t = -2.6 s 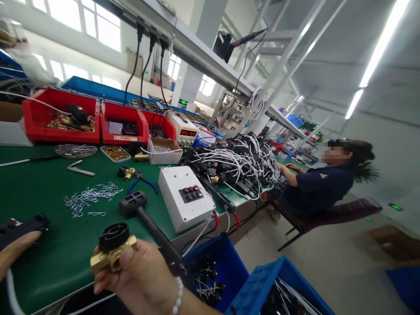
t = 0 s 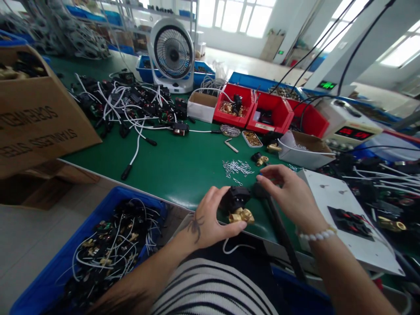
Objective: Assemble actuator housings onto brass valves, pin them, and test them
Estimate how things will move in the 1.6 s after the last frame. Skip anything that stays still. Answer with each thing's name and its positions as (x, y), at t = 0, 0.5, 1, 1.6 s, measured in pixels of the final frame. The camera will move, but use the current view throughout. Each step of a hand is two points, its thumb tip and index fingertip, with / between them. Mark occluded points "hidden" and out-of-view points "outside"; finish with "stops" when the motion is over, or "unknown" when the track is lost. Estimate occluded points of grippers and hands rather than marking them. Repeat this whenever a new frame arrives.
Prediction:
brass valve with black collar: (241, 216) (238, 222) (255, 220) (271, 235)
black actuator housing with white cable: (236, 198) (240, 199) (248, 194) (263, 202)
small metal retaining pin: hidden hidden (277, 201) (267, 209)
left hand: (245, 225)/(234, 190) (241, 231)/(235, 191) (261, 232)/(246, 181) (276, 247)/(259, 184)
right hand: (252, 180)/(255, 176) (229, 171)/(234, 174) (279, 190)/(271, 186) (282, 205)/(277, 207)

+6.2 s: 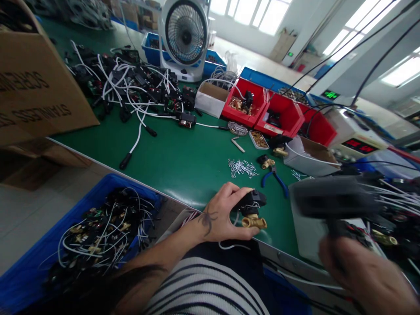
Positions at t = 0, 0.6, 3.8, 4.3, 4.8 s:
brass valve with black collar: (253, 222) (254, 226) (261, 230) (257, 230) (262, 230)
black actuator housing with white cable: (251, 202) (249, 208) (258, 208) (252, 209) (258, 208)
black rubber mallet: (335, 210) (260, 195) hidden (282, 223) (381, 227)
small metal retaining pin: (252, 207) hidden (259, 215) stops
left hand: (258, 233)/(256, 192) (257, 228)/(255, 201) (265, 239)/(261, 197) stops
right hand: (316, 237)/(325, 273) (261, 238)/(252, 204) unknown

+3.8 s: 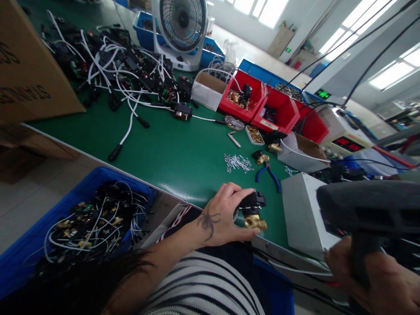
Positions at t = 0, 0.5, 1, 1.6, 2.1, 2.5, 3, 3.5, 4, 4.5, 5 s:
brass valve with black collar: (255, 223) (250, 222) (255, 223) (255, 223) (248, 222) (271, 230) (303, 256) (302, 256) (293, 254) (304, 271) (310, 272)
black actuator housing with white cable: (252, 202) (246, 202) (252, 202) (252, 202) (244, 201) (268, 203) (308, 221) (306, 219) (289, 219) (302, 227) (302, 223)
black rubber mallet: hidden (274, 216) (365, 218) (345, 219) (272, 216) (276, 185) (300, 188) stops
left hand: (258, 231)/(255, 191) (258, 232)/(257, 191) (259, 232)/(256, 191) (258, 232)/(256, 192) (258, 231)/(256, 190) (276, 240)/(272, 198) (306, 240)/(303, 235) (301, 240)/(305, 222) (304, 209)/(280, 207) (317, 234)/(291, 209) (311, 225)/(287, 200)

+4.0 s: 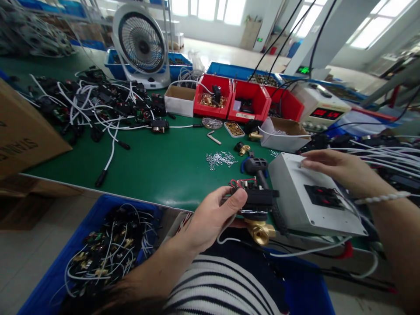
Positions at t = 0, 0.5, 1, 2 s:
brass valve with black collar: (261, 231) (263, 243) (265, 242) (251, 239)
black actuator housing with white cable: (254, 199) (259, 203) (256, 199) (262, 194)
left hand: (253, 187)/(253, 191) (264, 206)/(254, 189) (253, 199)/(248, 183) (233, 181)/(270, 199)
right hand: (304, 164)/(301, 159) (296, 159)/(297, 160) (298, 157)/(298, 161) (301, 159)/(298, 162)

